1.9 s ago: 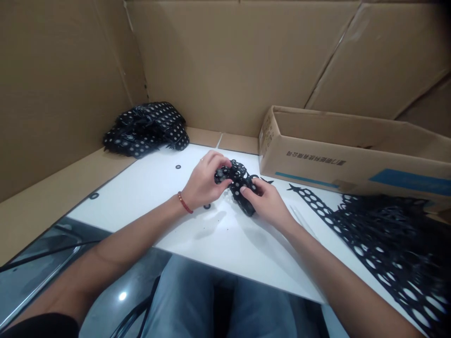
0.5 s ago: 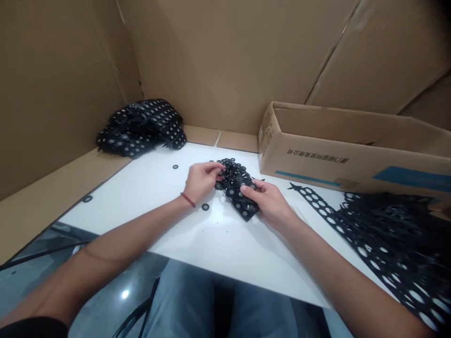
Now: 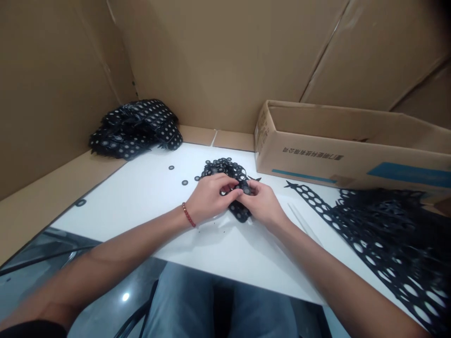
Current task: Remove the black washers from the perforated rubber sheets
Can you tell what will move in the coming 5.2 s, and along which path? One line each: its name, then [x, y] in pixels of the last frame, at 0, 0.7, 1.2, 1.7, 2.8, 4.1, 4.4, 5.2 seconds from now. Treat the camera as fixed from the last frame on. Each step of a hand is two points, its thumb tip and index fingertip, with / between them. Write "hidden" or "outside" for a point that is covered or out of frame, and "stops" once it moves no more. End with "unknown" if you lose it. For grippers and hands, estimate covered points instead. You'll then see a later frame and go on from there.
black perforated rubber sheet: [240, 204] [235, 200] [240, 207] [244, 220] [250, 222] [247, 221] stops
left hand: [240, 192]/[240, 187] [212, 166]/[216, 172] [235, 188]/[239, 188] [220, 171]/[221, 184] [237, 196]/[236, 192] [233, 192]/[234, 199] [234, 187]/[227, 201] [232, 182]/[227, 195]
right hand: [233, 192]/[240, 195] [237, 189]/[240, 197] [233, 194]/[240, 199] [232, 195]/[239, 202] [235, 200]/[235, 196] [240, 196]/[243, 181] [241, 193]/[243, 185] [239, 197]/[241, 188]

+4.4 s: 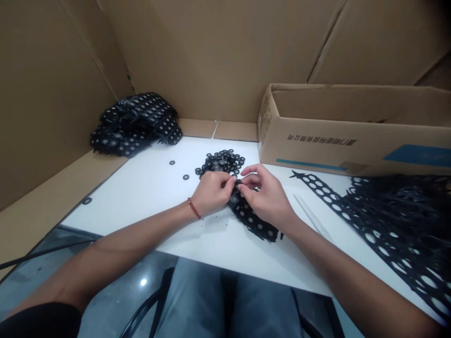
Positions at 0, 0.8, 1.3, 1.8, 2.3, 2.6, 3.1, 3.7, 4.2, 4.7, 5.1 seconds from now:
black perforated rubber sheet: [249, 214] [247, 213] [246, 216] [246, 215] [248, 209] [247, 209] [238, 202] [244, 204] stops
left hand: [234, 180]/[228, 195] [232, 175]/[228, 189] [230, 186]/[237, 192] [236, 188]/[239, 187] [239, 187]/[235, 188] [237, 187]/[234, 187] [236, 179]/[223, 194] [237, 178]/[236, 179] [212, 167]/[211, 156] unknown
right hand: [242, 187]/[243, 178] [240, 190]/[242, 181] [241, 190]/[243, 183] [242, 188]/[246, 182] [245, 183]/[250, 179] [245, 185]/[249, 181] [245, 190]/[245, 188] [245, 186]/[246, 182] stops

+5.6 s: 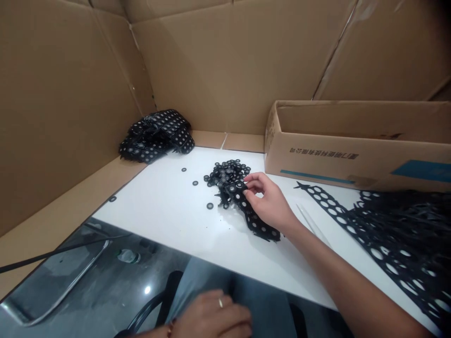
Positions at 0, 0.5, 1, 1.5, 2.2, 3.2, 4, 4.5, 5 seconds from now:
black perforated rubber sheet: [249, 209] [249, 210] [248, 213] [246, 210] [247, 209] [249, 208] [253, 207] [245, 193] [254, 200]
left hand: [241, 323]/[244, 321] [240, 176]/[241, 176] [244, 191]/[246, 186] [226, 159]/[228, 166] [241, 189]/[248, 183] [235, 170]/[236, 183] [241, 188]/[249, 180] [223, 162]/[228, 168] [244, 186]/[251, 177]
right hand: [248, 191]/[246, 183] [244, 187]/[250, 183] [246, 189]/[253, 183] [246, 187]/[255, 185] [251, 179]/[255, 179] [247, 188]/[247, 190] [243, 192]/[245, 190] [249, 185]/[248, 188] [250, 183]/[254, 188]

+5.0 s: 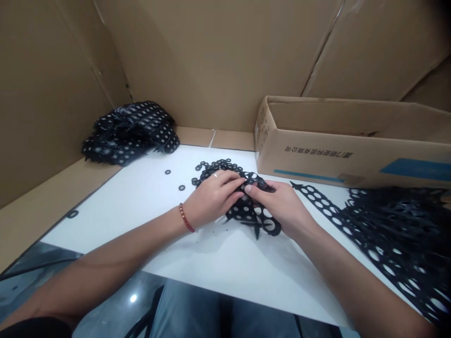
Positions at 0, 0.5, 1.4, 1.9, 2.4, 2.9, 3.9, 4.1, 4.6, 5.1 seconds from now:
black perforated rubber sheet: [251, 207] [243, 200] [245, 208] [243, 201] [246, 198] [247, 195] [248, 197] [247, 195] [249, 206] [251, 208]
left hand: [239, 192]/[246, 181] [231, 179]/[232, 190] [241, 197]/[241, 189] [232, 172]/[229, 177] [229, 171]/[224, 178] [216, 175]/[216, 175] [216, 163]/[219, 172] [214, 169]/[215, 170] [244, 197]/[248, 185] [246, 198]/[251, 193]
right hand: [245, 188]/[249, 193] [242, 195]/[245, 196] [241, 199]/[244, 191] [240, 194]/[247, 196] [243, 191]/[248, 197] [253, 193]/[259, 192] [246, 189]/[256, 194] [248, 191]/[254, 188] [244, 189]/[247, 193] [245, 194]/[250, 197]

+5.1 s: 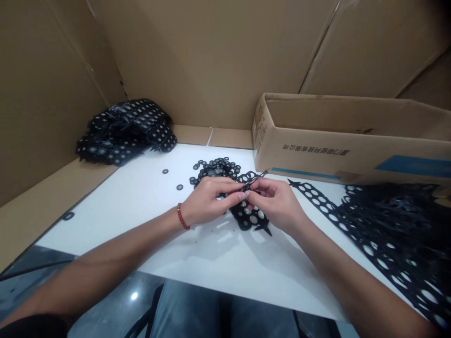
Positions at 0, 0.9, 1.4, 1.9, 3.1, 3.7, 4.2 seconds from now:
black perforated rubber sheet: [249, 207] [260, 188] [310, 70] [255, 181] [247, 178] [242, 181] [236, 188]
left hand: [244, 197]/[249, 192] [218, 171]/[221, 161] [227, 166]/[234, 166] [231, 183]/[225, 169] [234, 184]/[231, 175] [226, 184]/[231, 180] [217, 177]/[221, 174]
right hand: [243, 193]/[248, 196] [291, 187]/[301, 185] [384, 55]/[420, 42] unknown

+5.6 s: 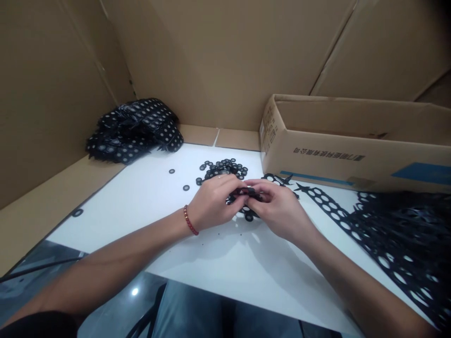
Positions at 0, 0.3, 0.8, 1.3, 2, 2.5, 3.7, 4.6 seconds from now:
black perforated rubber sheet: [255, 192] [253, 192] [247, 197] [241, 200] [247, 207] [247, 206] [246, 201] [251, 212]
left hand: [243, 195]/[248, 190] [237, 187]/[237, 189] [242, 190]/[247, 186] [237, 171]/[230, 180] [242, 186]/[243, 183] [235, 175]/[239, 165] [242, 182]/[236, 177] [242, 185]/[241, 177]
right hand: [247, 196]/[243, 198] [251, 198]/[247, 206] [254, 192]/[249, 193] [251, 185]/[256, 196] [257, 185]/[253, 192] [255, 194]/[258, 201] [255, 187]/[257, 193] [257, 194]/[258, 200]

